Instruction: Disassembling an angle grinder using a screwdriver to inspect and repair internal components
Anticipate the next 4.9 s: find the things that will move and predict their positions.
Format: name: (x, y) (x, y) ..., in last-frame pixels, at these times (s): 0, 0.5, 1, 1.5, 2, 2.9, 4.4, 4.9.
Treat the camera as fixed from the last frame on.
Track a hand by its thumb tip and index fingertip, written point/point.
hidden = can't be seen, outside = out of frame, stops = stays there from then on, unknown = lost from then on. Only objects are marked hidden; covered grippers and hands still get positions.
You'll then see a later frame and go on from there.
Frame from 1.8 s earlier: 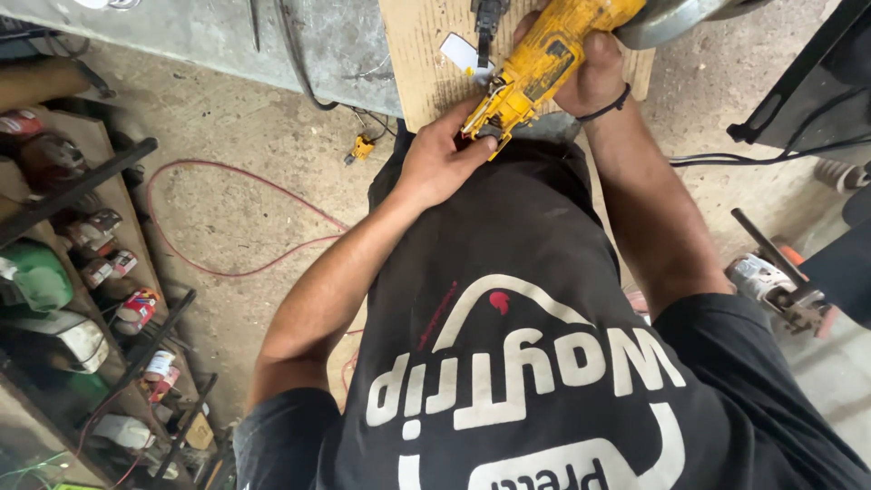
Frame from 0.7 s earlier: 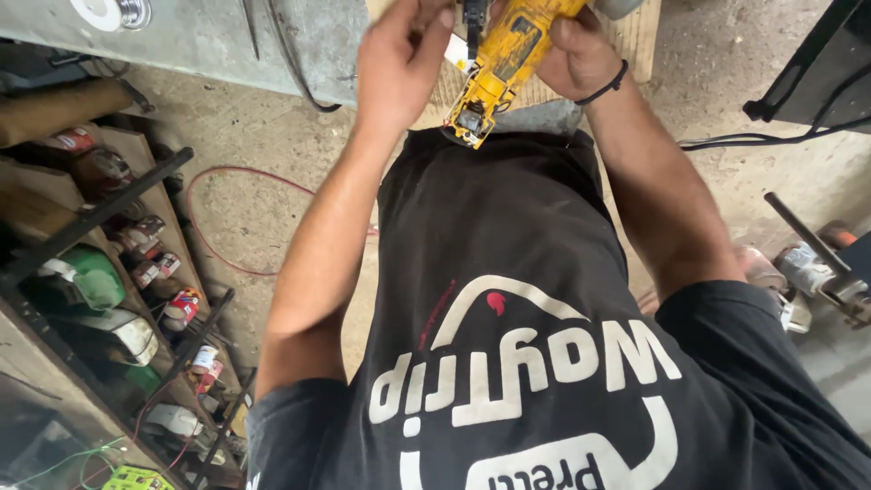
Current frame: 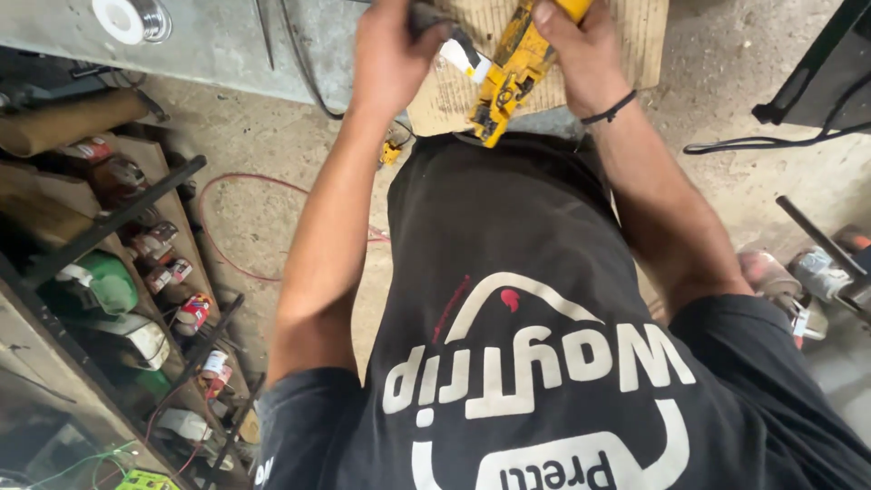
yellow angle grinder: (533, 44) (527, 47) (520, 51) (514, 47) (514, 47) (511, 47) (491, 38) (500, 42)
dark plastic paddle switch: (438, 24) (399, 105) (431, 102) (484, 107) (542, 94) (514, 84) (503, 58) (513, 70)
left hand: (448, 37)/(433, 15) (407, 107)/(388, 89) (425, 107)/(429, 81) (502, 112)/(488, 91) (505, 118)/(509, 78) (487, 118)/(492, 99) (515, 108)/(505, 120) (521, 112)/(494, 127)

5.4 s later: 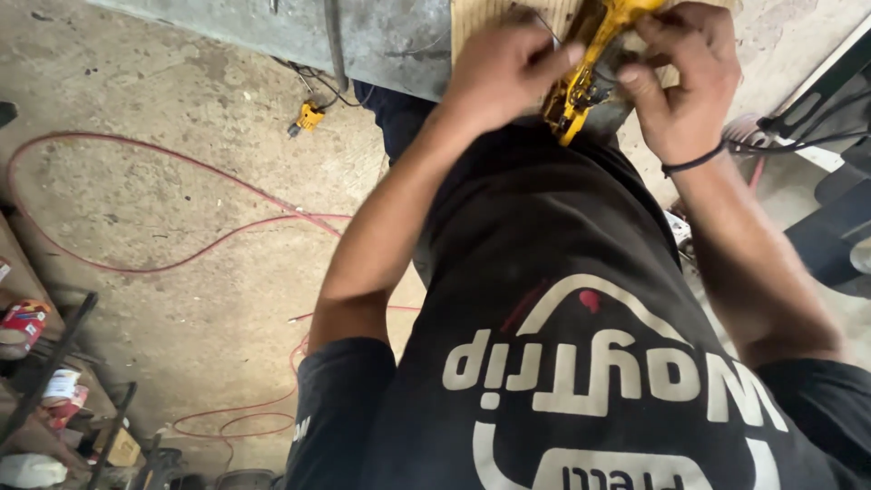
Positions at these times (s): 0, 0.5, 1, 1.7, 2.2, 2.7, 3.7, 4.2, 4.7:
left hand: (588, 57)/(540, 87) (634, 17)/outside outside outside/(593, 0) (620, 4)/outside (623, 1)/outside (625, 38)/outside (620, 45)/outside (595, 78)/outside
right hand: (619, 76)/(638, 30) (631, 54)/outside (620, 56)/(630, 6) (619, 54)/(634, 8) (617, 53)/(631, 6) (613, 53)/(628, 6) (608, 73)/(623, 8) (605, 72)/(623, 12) (608, 50)/(647, 39)

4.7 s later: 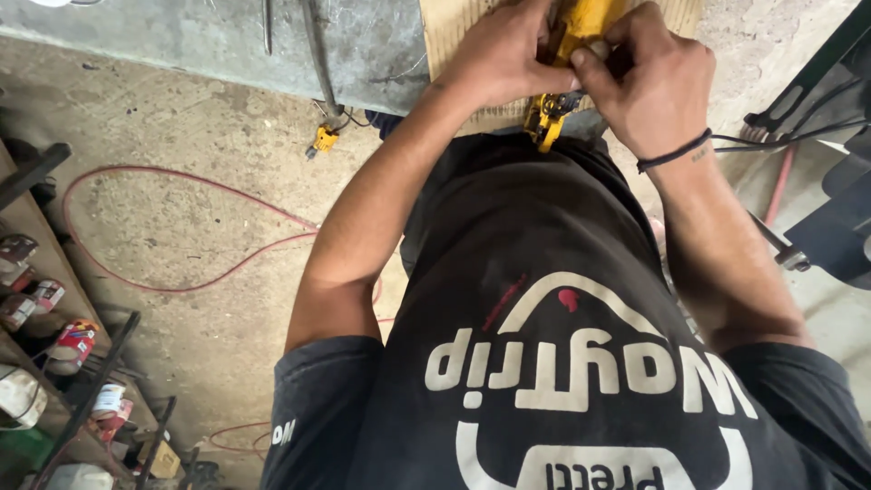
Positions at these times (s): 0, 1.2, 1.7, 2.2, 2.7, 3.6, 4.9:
yellow angle grinder: (582, 30) (591, 29) (589, 29) (600, 26) (613, 22) (613, 22) (600, 25)
dark plastic paddle switch: (577, 79) (584, 67) (581, 67) (589, 61) (598, 63) stops
left hand: (576, 84)/(565, 10) (590, 76)/(564, 3) (571, 69)/outside (580, 67)/(570, 15) (587, 71)/(583, 19) (597, 50)/(604, 33) (599, 84)/(611, 26)
right hand: (583, 57)/(618, 44) (641, 70)/(654, 75) (630, 72)/(634, 63) (639, 53)/(639, 53) (673, 39)/(677, 35) (668, 34)/(668, 36) (689, 8)/(691, 9)

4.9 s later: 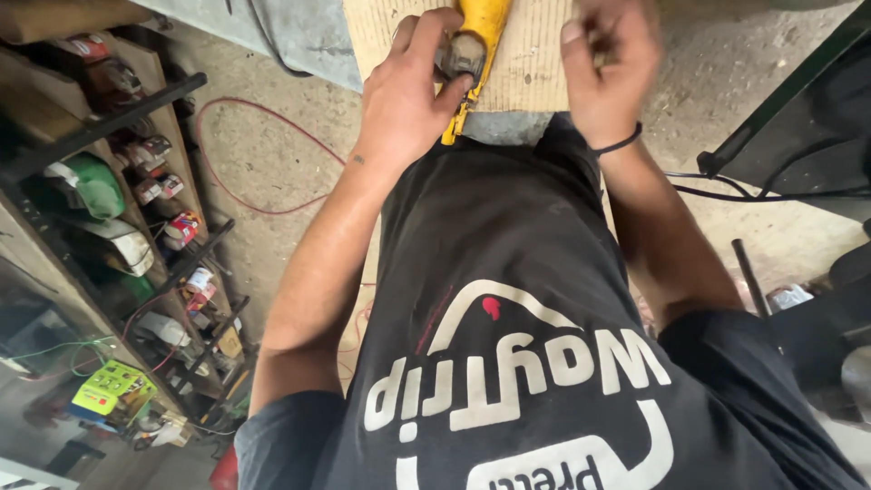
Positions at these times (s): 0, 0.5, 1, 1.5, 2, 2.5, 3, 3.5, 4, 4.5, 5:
yellow angle grinder: (482, 24) (481, 29) (480, 29) (474, 37) (478, 121) (478, 121) (478, 121) hidden hidden hidden hidden
yellow rear housing cover: (390, 107) (390, 107) (390, 107) (390, 107) (390, 107) (390, 107) (390, 107) (390, 107) (390, 107) (390, 107) (368, 181)
black power cord: hidden hidden hidden hidden hidden hidden (462, 135) (466, 213) (439, 223) (436, 173) (444, 149)
left hand: (465, 83)/(459, 25) (463, 87)/(454, 30) (469, 82)/(449, 29) (466, 79)/(448, 25) (420, 107)/(408, 49) (391, 140)/(400, 96) (417, 164)/(420, 129) (459, 210)/(463, 200) (422, 245)/(425, 236) (393, 174)/(400, 163) unknown

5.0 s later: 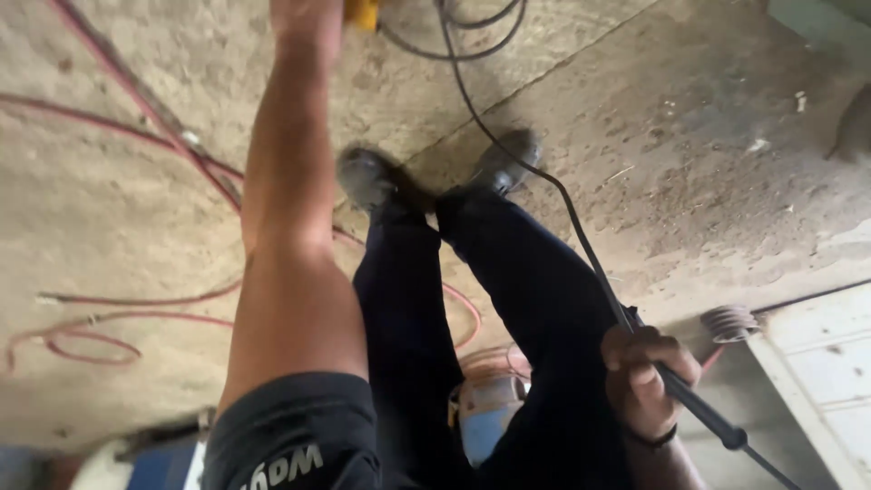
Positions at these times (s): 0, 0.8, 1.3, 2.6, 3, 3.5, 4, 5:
yellow rear housing cover: (285, 247) outside outside outside outside outside outside hidden
black power cord: (588, 252) outside outside outside outside outside outside hidden
right hand: (633, 378)/(625, 367) outside outside outside outside outside outside unknown

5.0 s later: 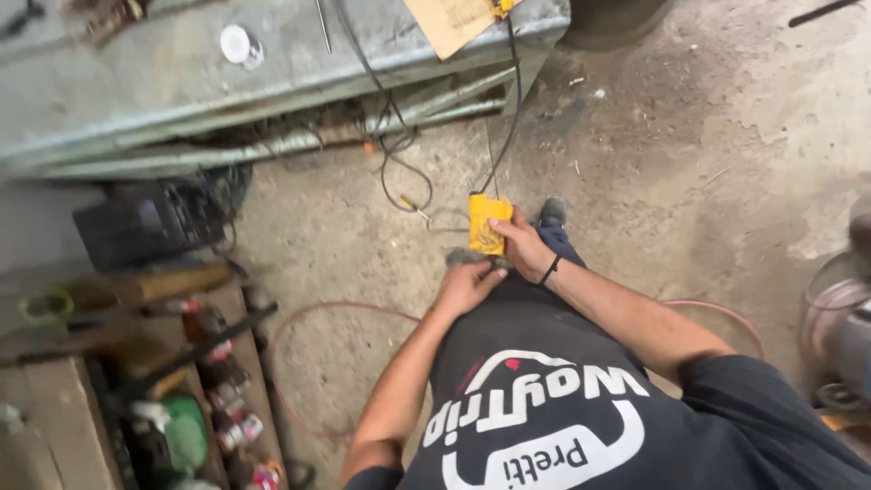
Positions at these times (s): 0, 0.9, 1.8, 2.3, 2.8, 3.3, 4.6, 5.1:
yellow angle grinder: (504, 7) (504, 7) (504, 7) outside outside (522, 41) stops
yellow rear housing cover: (490, 225) (500, 224) (435, 210) (454, 211) (430, 225) (437, 197) (517, 169) (536, 170)
black power cord: (501, 157) (511, 176) (466, 122) (472, 130) (469, 151) (458, 122) (497, 224) (520, 127)
left hand: (507, 278)/(497, 284) (491, 337)/(482, 298) (439, 232)/(439, 226) (460, 232)/(456, 223) (437, 244)/(436, 232) (447, 219)/(435, 206) (440, 300)/(439, 280) (548, 204)/(542, 191)
right hand: (490, 217)/(493, 208) (499, 222)/(499, 216) outside outside (485, 0)/outside (487, 57)/(506, 64) (510, 158)/(521, 161) (531, 187)/(528, 158)

